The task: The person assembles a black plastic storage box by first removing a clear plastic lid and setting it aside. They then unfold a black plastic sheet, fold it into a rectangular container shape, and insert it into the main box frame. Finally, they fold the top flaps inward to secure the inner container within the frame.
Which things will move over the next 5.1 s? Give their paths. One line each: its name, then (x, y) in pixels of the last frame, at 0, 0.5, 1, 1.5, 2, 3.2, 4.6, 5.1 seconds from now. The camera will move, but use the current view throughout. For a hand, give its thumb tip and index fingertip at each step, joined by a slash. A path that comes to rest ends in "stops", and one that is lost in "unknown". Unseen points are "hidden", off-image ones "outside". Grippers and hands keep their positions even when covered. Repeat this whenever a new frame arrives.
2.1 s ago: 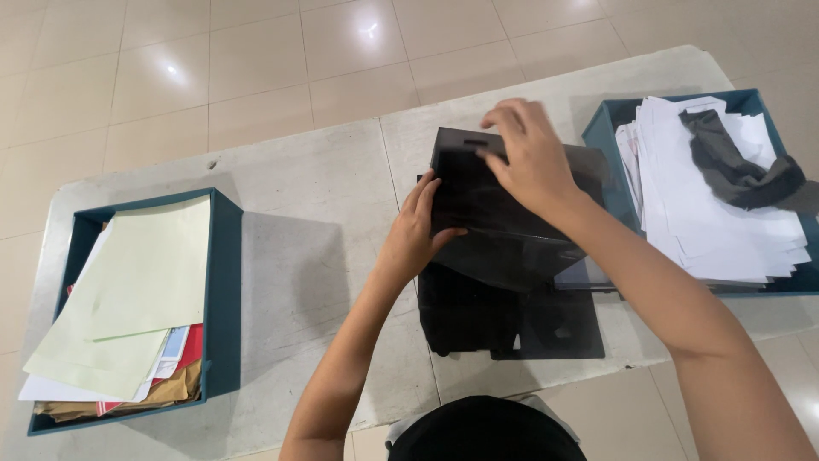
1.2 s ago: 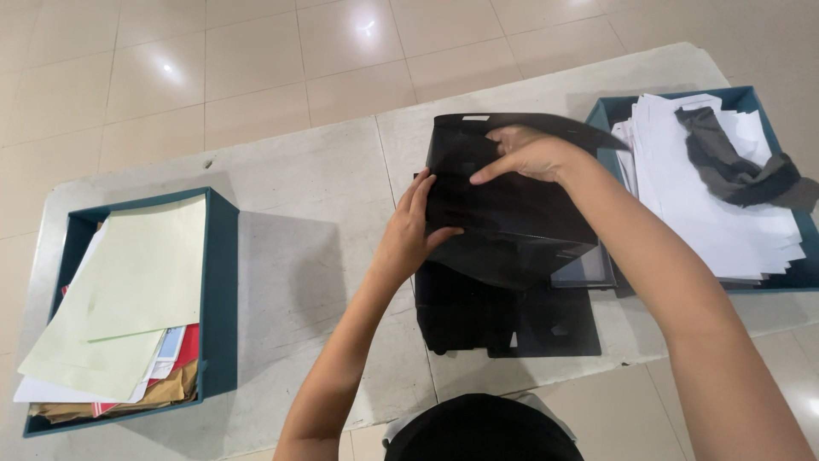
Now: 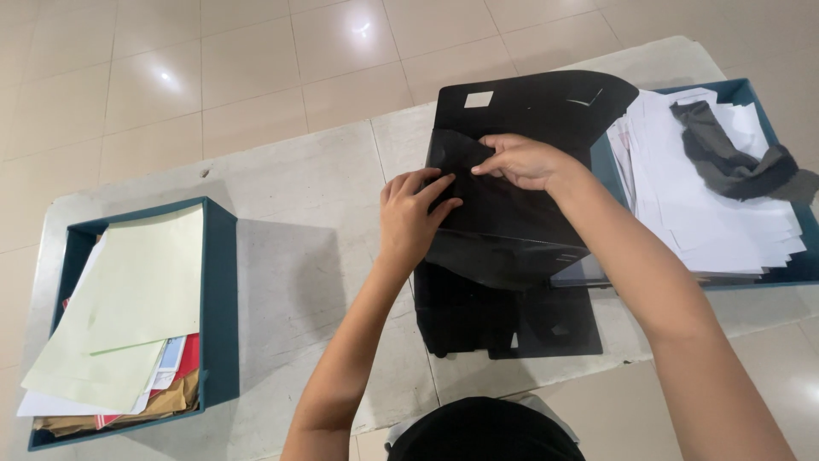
black plastic folding box: (514, 190) (514, 191) (515, 193) (514, 192) (513, 191) (517, 191) (508, 208) (511, 206)
left hand: (458, 200)/(451, 174) (451, 192)/(452, 181) (447, 194)/(447, 190) (442, 195)/(445, 192) (445, 197)/(446, 192) (458, 202)/(464, 145) (461, 222)/(435, 182) (464, 222)/(438, 178)
right hand: (477, 167)/(479, 141) (478, 173)/(469, 148) (471, 168)/(461, 158) (470, 162)/(468, 150) (461, 147)/(461, 156) (472, 155)/(483, 136) (482, 198)/(470, 185) (473, 222)/(467, 200)

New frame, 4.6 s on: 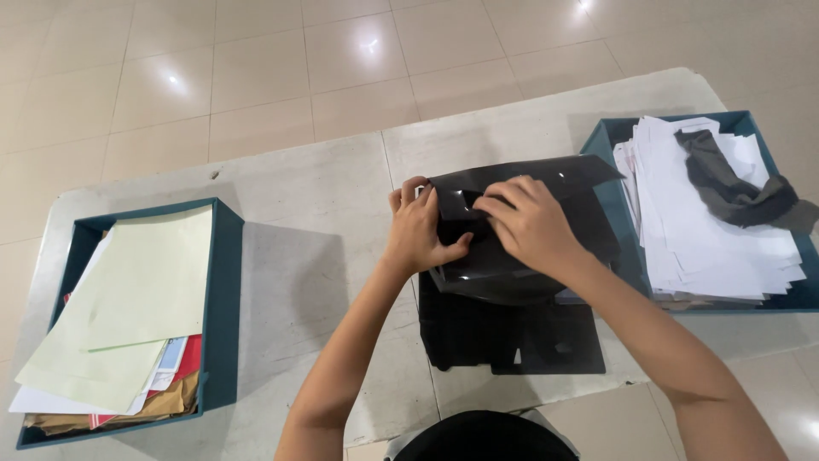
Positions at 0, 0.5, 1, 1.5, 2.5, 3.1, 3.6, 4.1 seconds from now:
left hand: (467, 238)/(443, 198) (470, 239)/(446, 194) (456, 243)/(452, 228) (468, 238)/(459, 231) (451, 217)/(445, 186) (456, 215)/(441, 178) (483, 222)/(462, 186) (557, 240)/(541, 176)
right hand: (490, 217)/(478, 203) (479, 239)/(475, 218) (487, 238)/(476, 220) (490, 241)/(484, 218) (487, 241)/(488, 236) (482, 273)/(481, 252) (590, 220)/(595, 192) (564, 241)/(575, 182)

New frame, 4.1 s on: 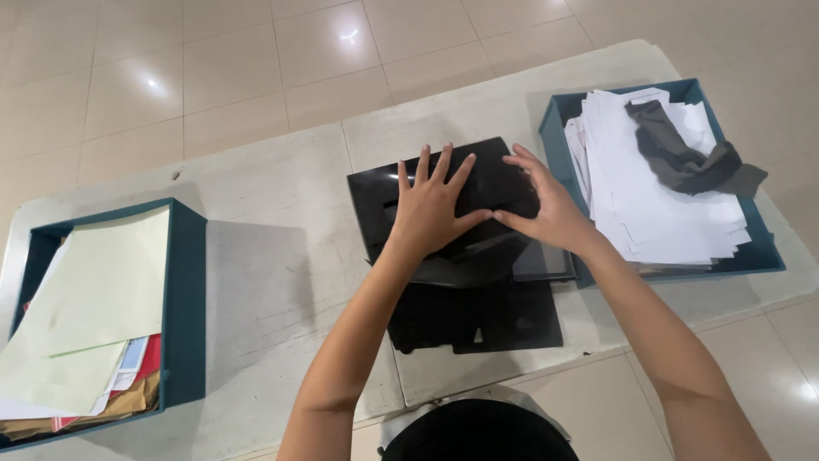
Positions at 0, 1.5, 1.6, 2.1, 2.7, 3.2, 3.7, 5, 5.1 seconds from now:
left hand: (491, 215)/(471, 154) (474, 188)/(473, 161) (473, 188)/(473, 161) (474, 188)/(473, 162) (474, 189)/(472, 162) (475, 191)/(474, 164) (476, 195)/(478, 169) (480, 191)/(480, 184) (480, 192)/(481, 183)
right hand: (498, 216)/(505, 157) (501, 209)/(502, 201) (499, 213)/(500, 205) (499, 205)/(505, 179) (492, 213)/(509, 179) (499, 196)/(490, 188) (492, 190)/(487, 188) (493, 194)/(493, 193) (495, 195)/(497, 190)

